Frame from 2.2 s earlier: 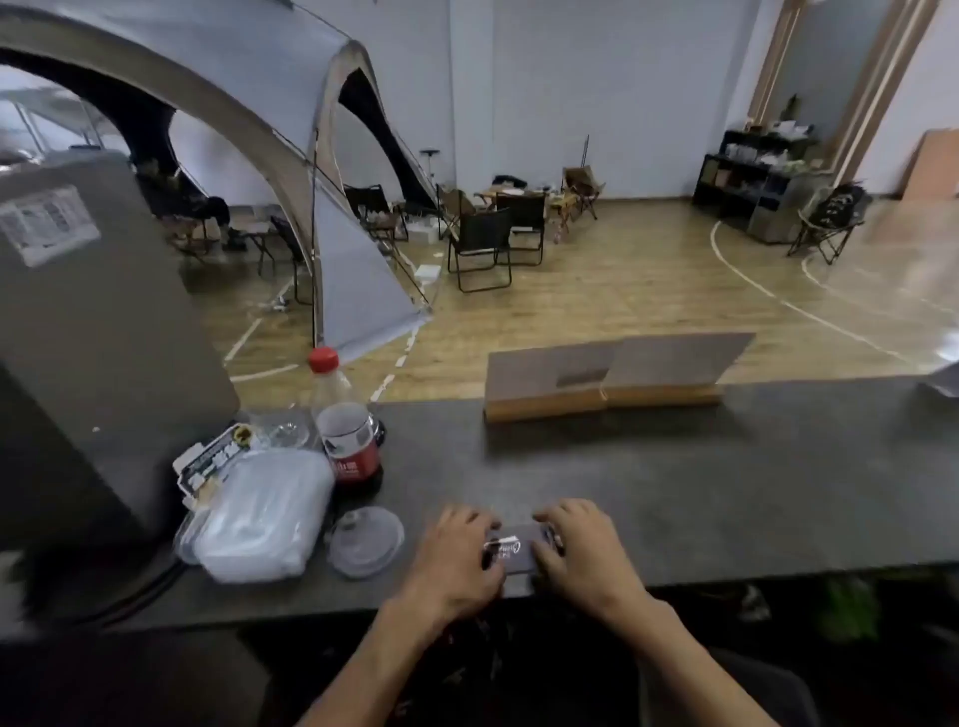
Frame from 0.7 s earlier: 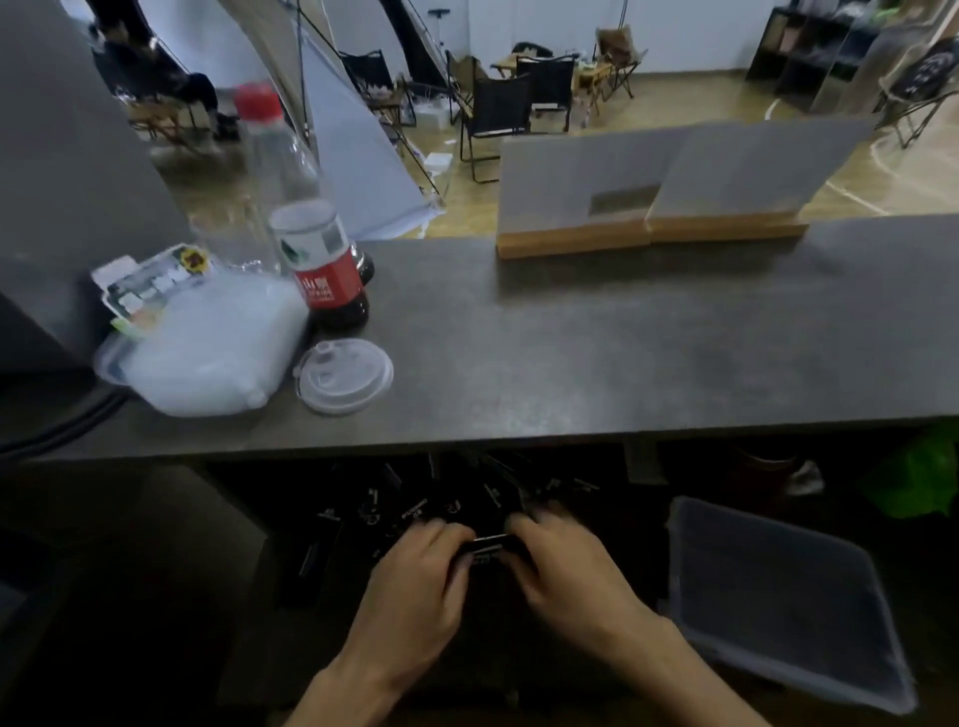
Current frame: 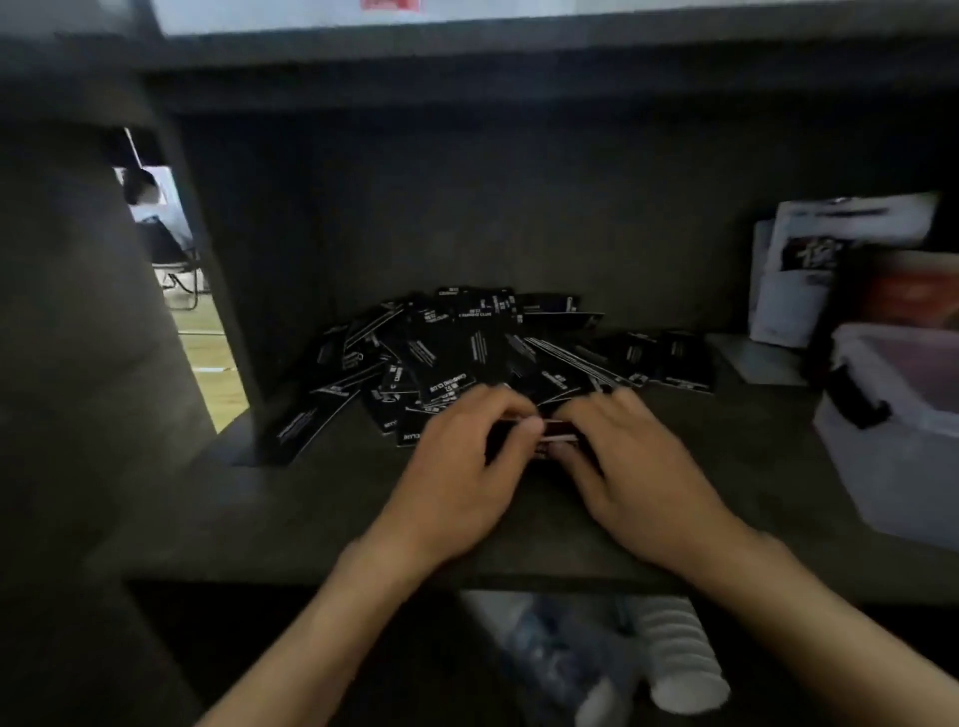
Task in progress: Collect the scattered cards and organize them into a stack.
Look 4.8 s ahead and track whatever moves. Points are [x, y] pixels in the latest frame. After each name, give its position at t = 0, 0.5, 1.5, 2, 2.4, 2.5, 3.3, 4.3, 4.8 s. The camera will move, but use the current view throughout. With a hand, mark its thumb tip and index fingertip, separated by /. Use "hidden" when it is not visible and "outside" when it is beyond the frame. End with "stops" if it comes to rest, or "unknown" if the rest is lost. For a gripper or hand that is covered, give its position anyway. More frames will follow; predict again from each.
stack of black cards: [535, 438] [611, 402] [651, 397] [660, 398] [646, 404] [647, 402] [658, 413] [612, 409] [570, 415]
black card: hidden hidden [552, 449] [609, 394] hidden hidden hidden hidden hidden
black card: hidden hidden hidden hidden [526, 398] [529, 396] [625, 400] hidden hidden
left hand: [534, 413]/[541, 415] [534, 443]/[541, 424] [553, 450]/[560, 377] [562, 367]/[557, 358] [526, 400]/[499, 384] [538, 401]/[508, 385] [616, 444]/[596, 424] [396, 381]/[414, 369] [534, 395]/[542, 369]
right hand: [551, 440]/[549, 422] [628, 404]/[629, 377] [667, 400]/[666, 369] [670, 380]/[659, 380] [665, 403]/[661, 379] [666, 399]/[664, 375] [676, 379]/[660, 380] [635, 421]/[630, 382] [628, 387]/[594, 387]

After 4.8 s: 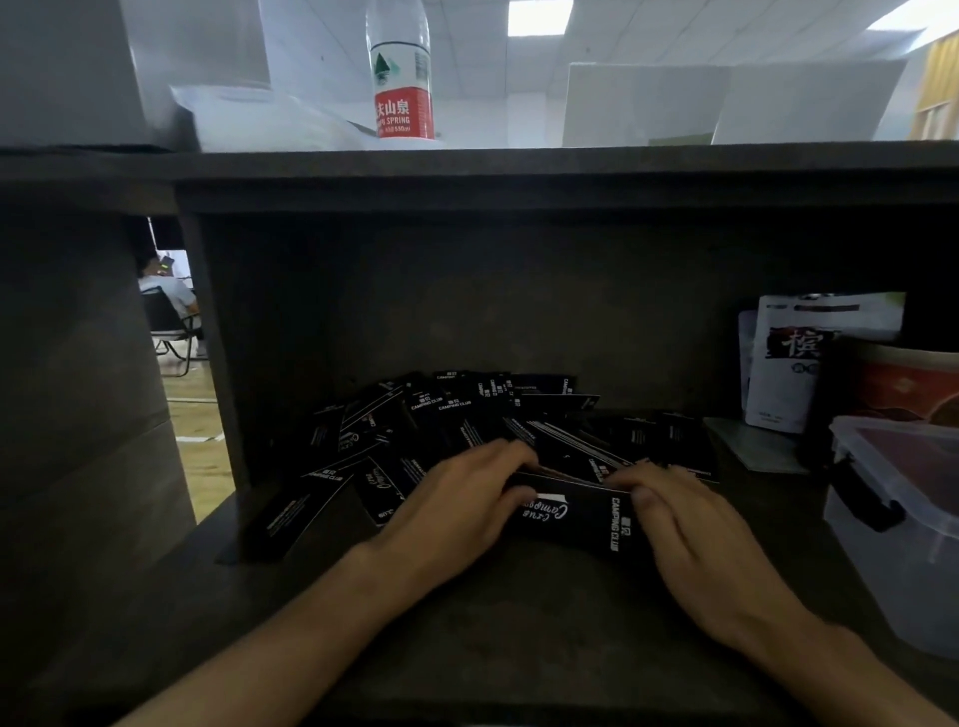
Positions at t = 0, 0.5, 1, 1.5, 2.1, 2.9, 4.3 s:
stack of black cards: [577, 511] [579, 507] [618, 495] [585, 499] [580, 512] [613, 498] [612, 496]
black card: hidden [431, 482] [517, 479] hidden hidden hidden hidden
black card: hidden hidden hidden [446, 468] [563, 510] hidden hidden
left hand: [538, 488]/[546, 460] [378, 490]/[425, 435] [480, 454]/[496, 437] [395, 460]/[439, 401] [528, 475]/[543, 450] [449, 437]/[464, 447] [490, 445]/[484, 473]
right hand: [637, 483]/[602, 482] [612, 516]/[597, 480] [643, 486]/[628, 462] [618, 508]/[603, 473] [625, 483]/[605, 483] [645, 492]/[630, 470] [629, 471]/[627, 462]

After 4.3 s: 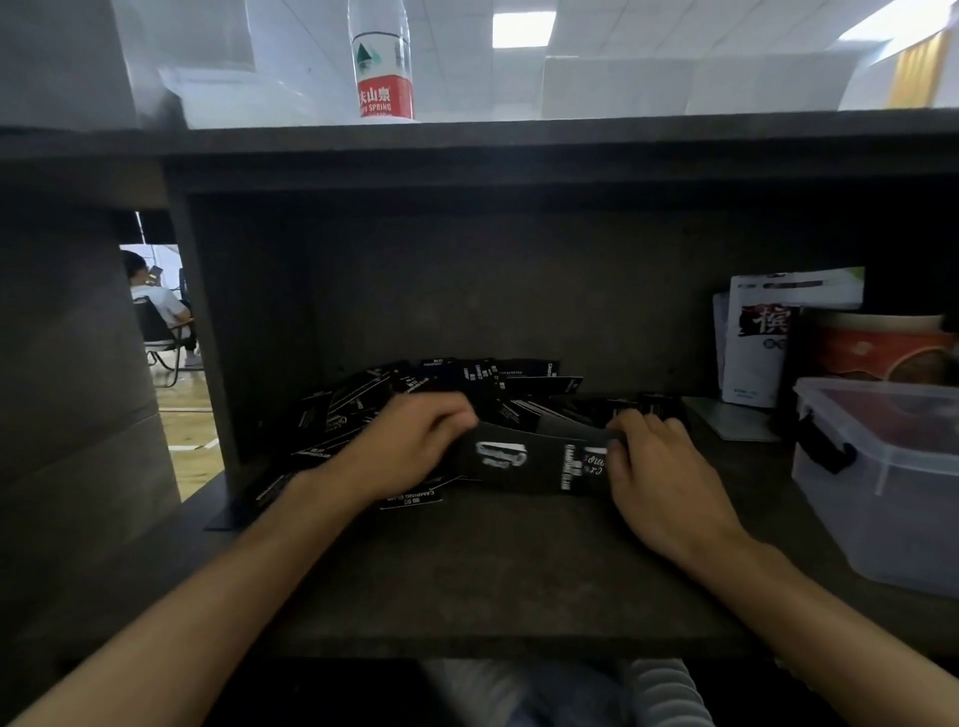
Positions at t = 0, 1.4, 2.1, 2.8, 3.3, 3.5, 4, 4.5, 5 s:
stack of black cards: [590, 459] [586, 447] [579, 452] [570, 456] [568, 458] [563, 452] [552, 461] [587, 448] [578, 445]
black card: hidden [563, 482] [542, 496] hidden hidden hidden hidden hidden hidden
black card: hidden hidden hidden hidden hidden hidden hidden [454, 373] [545, 434]
left hand: [472, 413]/[466, 438] [580, 506]/[566, 468] [519, 489]/[502, 451] [552, 456]/[570, 400] [555, 462]/[572, 405] [545, 454]/[570, 410] [460, 427]/[418, 407] [475, 388]/[463, 381] [515, 461]/[554, 450]
right hand: [605, 434]/[604, 427] [620, 424]/[608, 434] [606, 445]/[604, 418] [587, 466]/[578, 423] [585, 474]/[570, 425] [581, 457]/[570, 416] [569, 469]/[565, 425] [603, 452]/[608, 414] [584, 443]/[601, 425]

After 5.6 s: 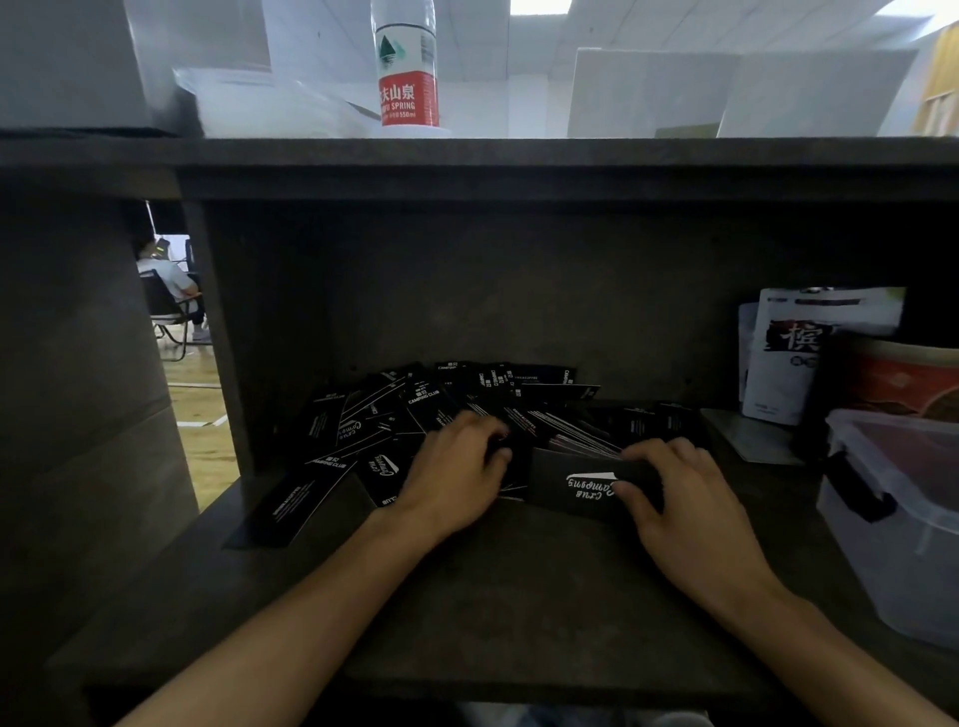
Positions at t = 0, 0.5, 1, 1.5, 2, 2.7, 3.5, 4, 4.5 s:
stack of black cards: [587, 484] [591, 483] [604, 479] [605, 482] [632, 484] [639, 489] [641, 489] [650, 492] [634, 484]
black card: hidden hidden hidden hidden hidden [491, 499] [578, 501] [607, 529] [621, 484]
left hand: [514, 451]/[511, 416] [446, 428]/[451, 429] [568, 447]/[569, 456] [588, 481]/[556, 402] [591, 498]/[612, 425] [497, 462]/[492, 441] [580, 489]/[585, 421] [587, 482]/[591, 456] [570, 467]/[567, 465]
right hand: [615, 481]/[619, 451] [620, 480]/[622, 448] [627, 473]/[625, 443] [640, 485]/[621, 445] [639, 500]/[649, 443] [646, 500]/[657, 450] [666, 485]/[666, 453] [687, 473]/[672, 452] [673, 482]/[667, 453]

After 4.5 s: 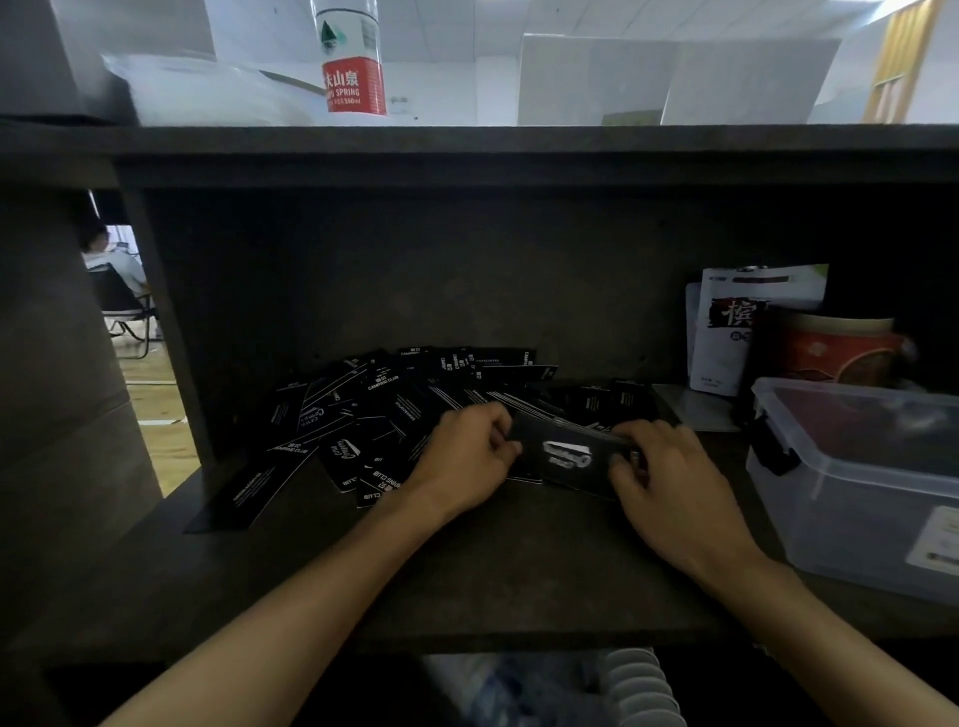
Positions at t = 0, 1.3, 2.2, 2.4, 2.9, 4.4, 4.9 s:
stack of black cards: [578, 454] [598, 456] [634, 451] [633, 454] [633, 452] [616, 454] [609, 457]
black card: hidden hidden hidden hidden [504, 459] [536, 458] [514, 514]
black card: hidden hidden [526, 463] [536, 480] [531, 498] stops
left hand: [520, 441]/[517, 440] [545, 414]/[543, 393] [510, 463]/[510, 449] [561, 492]/[515, 451] [470, 479]/[480, 453] [519, 445]/[518, 460] [543, 456]/[514, 454]
right hand: [612, 450]/[609, 424] [597, 447]/[608, 422] [662, 459]/[674, 431] [659, 456]/[670, 429] [659, 458]/[669, 430] [657, 464]/[644, 423] [633, 452]/[638, 419]

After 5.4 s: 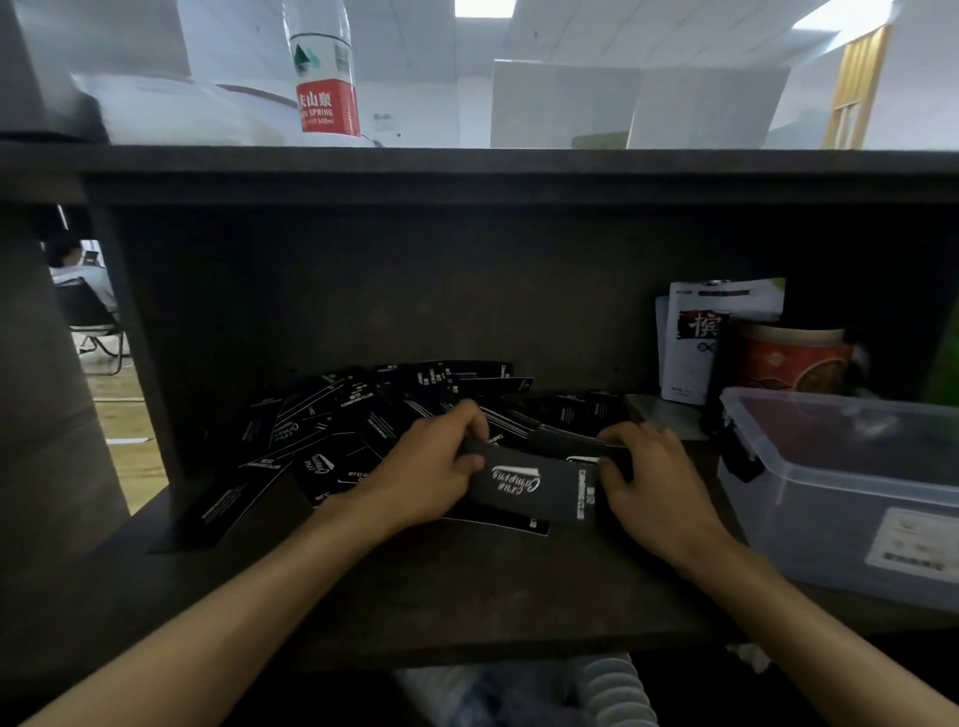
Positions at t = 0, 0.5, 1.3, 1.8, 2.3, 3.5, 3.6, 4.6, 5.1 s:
stack of black cards: [584, 453] [545, 433] [555, 444] [545, 441] [534, 445] [523, 449] [522, 450] [523, 449] [367, 478]
black card: [498, 519] [498, 519] [495, 455] [489, 474] [516, 437] hidden hidden hidden hidden
left hand: [481, 456]/[487, 440] [511, 445]/[501, 414] [461, 468]/[459, 457] [454, 484]/[446, 461] [484, 445]/[494, 416] [412, 501]/[413, 484] [407, 513]/[414, 491] [378, 434]/[342, 460] [333, 449]/[352, 412]
right hand: [603, 454]/[596, 430] [565, 428]/[569, 403] [567, 446]/[569, 410] [576, 426]/[570, 414] [562, 433]/[568, 410] [549, 453]/[550, 417] [551, 454]/[550, 417] [552, 455]/[552, 418] [386, 484]/[375, 443]

